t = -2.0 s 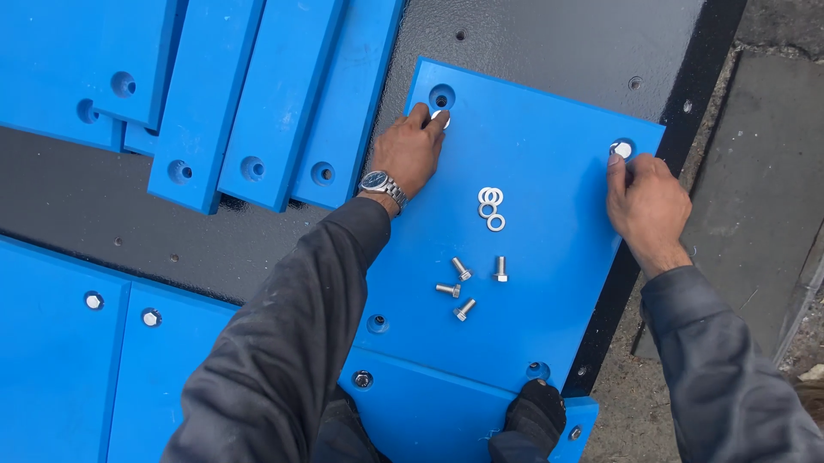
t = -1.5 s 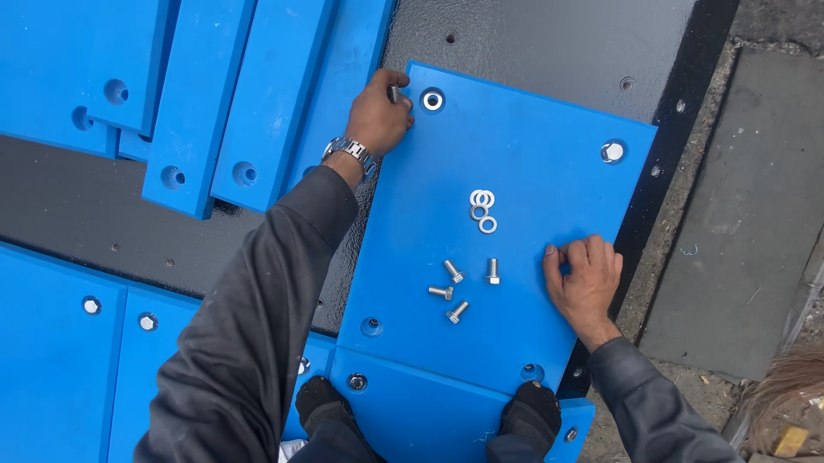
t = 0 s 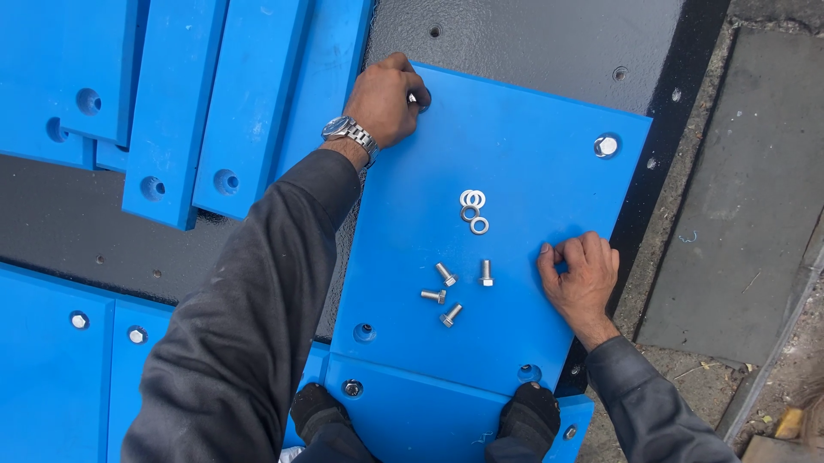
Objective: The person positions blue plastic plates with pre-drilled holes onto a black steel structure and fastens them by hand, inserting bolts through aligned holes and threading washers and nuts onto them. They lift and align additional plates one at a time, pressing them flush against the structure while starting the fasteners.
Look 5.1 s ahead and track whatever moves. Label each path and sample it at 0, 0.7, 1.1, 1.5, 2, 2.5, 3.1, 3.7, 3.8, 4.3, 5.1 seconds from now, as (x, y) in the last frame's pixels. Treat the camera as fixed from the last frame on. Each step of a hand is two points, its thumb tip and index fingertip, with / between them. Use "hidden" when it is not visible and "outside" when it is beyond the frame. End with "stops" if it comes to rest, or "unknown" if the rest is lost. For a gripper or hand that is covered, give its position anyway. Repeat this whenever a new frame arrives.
silver hex bolt: (413, 98) (420, 95) (421, 96) (422, 97) (427, 97) (428, 103) (426, 97) (429, 101) (429, 102) (418, 95) (418, 95)
left hand: (413, 102)/(422, 91) (425, 102)/(404, 88) (425, 105)/(412, 80) (427, 105)/(407, 76) (426, 103)/(416, 83) (413, 105)/(425, 80) (431, 109)/(410, 82) (417, 107)/(418, 80) (416, 106)/(419, 81) (354, 264)/(352, 243) (385, 343)/(355, 285)
right hand: (544, 248)/(559, 263) (545, 248)/(560, 263) (546, 247)/(560, 263) (546, 246)/(562, 262) (546, 248)/(561, 263) (546, 248)/(562, 264) (547, 245)/(561, 262) (548, 245)/(563, 261) (548, 245)/(563, 261) (586, 293)/(600, 286) (492, 251)/(503, 234)

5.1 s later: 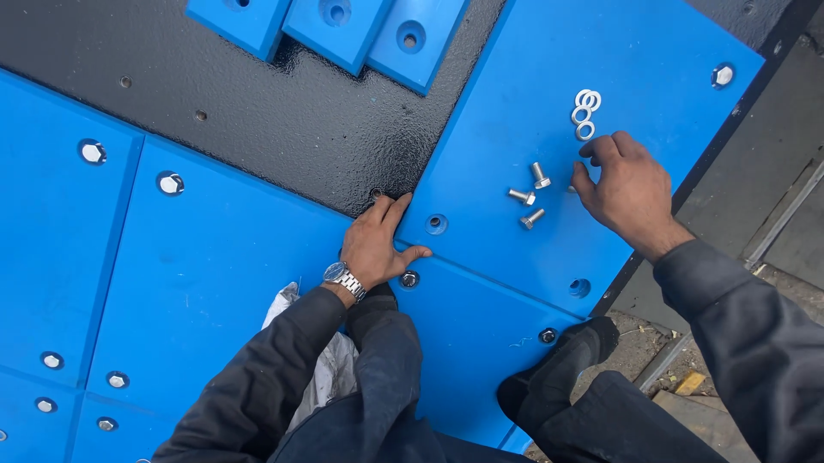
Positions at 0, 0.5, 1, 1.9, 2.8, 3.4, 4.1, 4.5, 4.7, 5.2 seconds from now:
silver hex bolt: outside outside outside (545, 5) (540, 8) (540, 8) (536, 5) outside outside outside
silver flat washer: (585, 130) (514, 170) (427, 243) stops
left hand: (430, 258)/(407, 194) (424, 259)/(403, 195) (419, 251)/(397, 199) (403, 223)/(395, 215) (402, 222)/(392, 218) (398, 219)/(390, 216) (465, 14)/outside (464, 24)/outside (463, 26)/outside (461, 32)/outside
right hand: (570, 175)/(584, 161) (509, 184)/(522, 173) (515, 111)/(520, 107) (556, 16)/outside (545, 18)/outside (541, 19)/outside (538, 29)/outside (536, 27)/outside (541, 21)/outside (539, 30)/(554, 4)

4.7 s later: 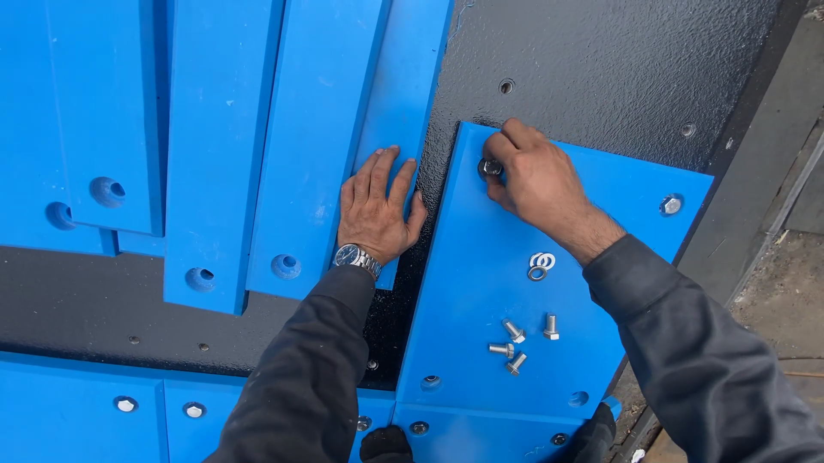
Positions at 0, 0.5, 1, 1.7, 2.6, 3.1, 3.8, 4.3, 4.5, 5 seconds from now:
blue plastic plate with four corner holes: (538, 280) (538, 280) (538, 280) (552, 279) (550, 274) (552, 271) (540, 276) stops
silver hex bolt: (491, 167) (493, 166) (543, 166) (609, 135) (570, 118) (572, 109) (529, 127) (498, 140) (496, 145) (486, 149)
silver flat washer: hidden hidden (489, 161) (579, 117) (536, 117) (538, 101) (495, 148) (489, 153) (487, 154) hidden
left hand: (417, 197)/(412, 161) (418, 198)/(413, 161) (416, 197)/(412, 161) (417, 196)/(412, 161) (419, 195)/(429, 164) stops
right hand: (494, 181)/(496, 158) (494, 181)/(504, 157) (536, 164)/(524, 155) (564, 124)/(573, 131) (524, 123)/(534, 128) (532, 109)/(539, 110) (502, 163)/(508, 158) (491, 165)/(496, 142) (494, 168)/(499, 146) (490, 173)/(494, 151)

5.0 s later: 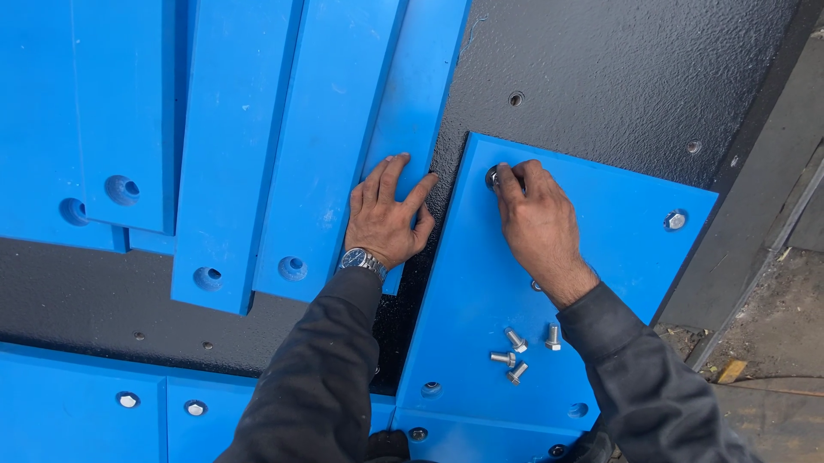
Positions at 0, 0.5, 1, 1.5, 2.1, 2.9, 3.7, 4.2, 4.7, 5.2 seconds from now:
right hand: (498, 194)/(503, 171) (495, 192)/(504, 172) (493, 193)/(507, 182) (492, 188)/(514, 187) (508, 185)/(524, 194) (504, 194)/(515, 174) (501, 188)/(515, 179) (491, 186)/(519, 187) stops

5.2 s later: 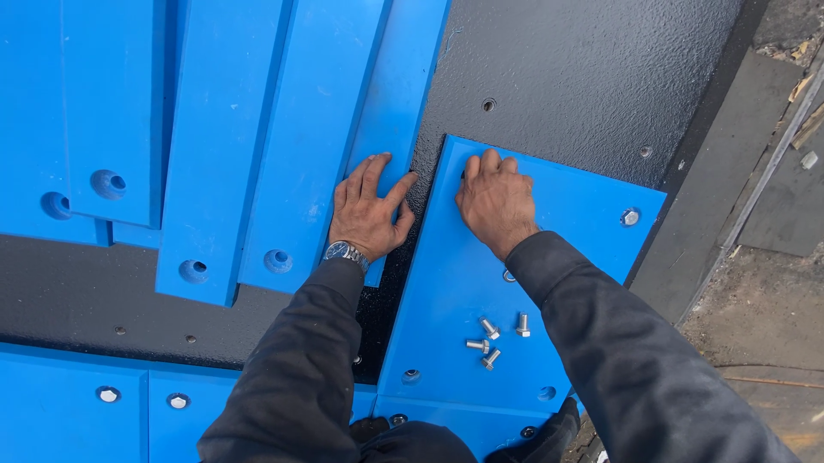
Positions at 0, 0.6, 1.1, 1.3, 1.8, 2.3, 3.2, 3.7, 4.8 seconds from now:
silver hex bolt: (523, 325) (523, 325) (523, 325) (523, 325) (523, 325) (504, 316) (651, 433) (574, 400) (546, 400)
left hand: (403, 207)/(413, 176) (402, 205)/(413, 175) (403, 204)/(413, 174) (402, 203)/(413, 174) (398, 203)/(407, 173) outside (578, 420)/(566, 400) (500, 319)/(511, 286) (493, 416)/(491, 406)
right hand: (466, 187)/(490, 184) (468, 177)/(492, 176) (460, 182)/(482, 172) (466, 175)/(490, 169) (601, 256)/(612, 256) (500, 328)/(515, 309) (649, 438)/(658, 418) (567, 398)/(569, 384) (533, 398)/(540, 386)

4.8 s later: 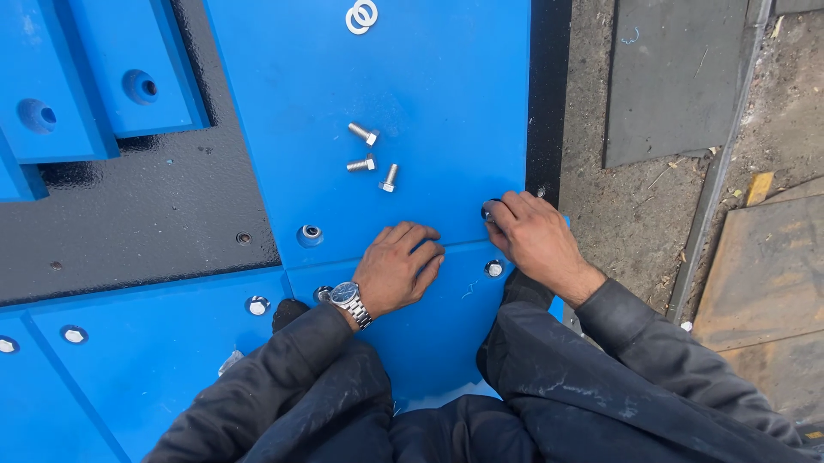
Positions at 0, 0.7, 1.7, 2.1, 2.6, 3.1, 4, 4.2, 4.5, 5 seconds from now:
silver hex bolt: (489, 212) (496, 207) (490, 207) (497, 213) (504, 205) (496, 213) (508, 202) (508, 203) (503, 213) (506, 204)
silver hex bolt: (362, 163) (362, 163) (362, 163) (362, 163) (362, 163) (380, 167) (334, 183) (322, 187) (294, 238) (313, 225)
left hand: (439, 262)/(437, 253) (441, 259)/(436, 251) (377, 78)/(379, 55) (380, 43)/(392, 23) (330, 68)/(326, 57) (374, 188)/(374, 159) (385, 167)/(389, 157) (332, 198)/(323, 170) (305, 246)/(292, 223) (325, 232)/(312, 234)
right hand: (489, 229)/(492, 211) (490, 221)/(511, 209) (486, 219)/(512, 218) (493, 225)/(516, 218) (497, 218)/(521, 212) (491, 222)/(514, 216) (496, 214)/(516, 221) stops

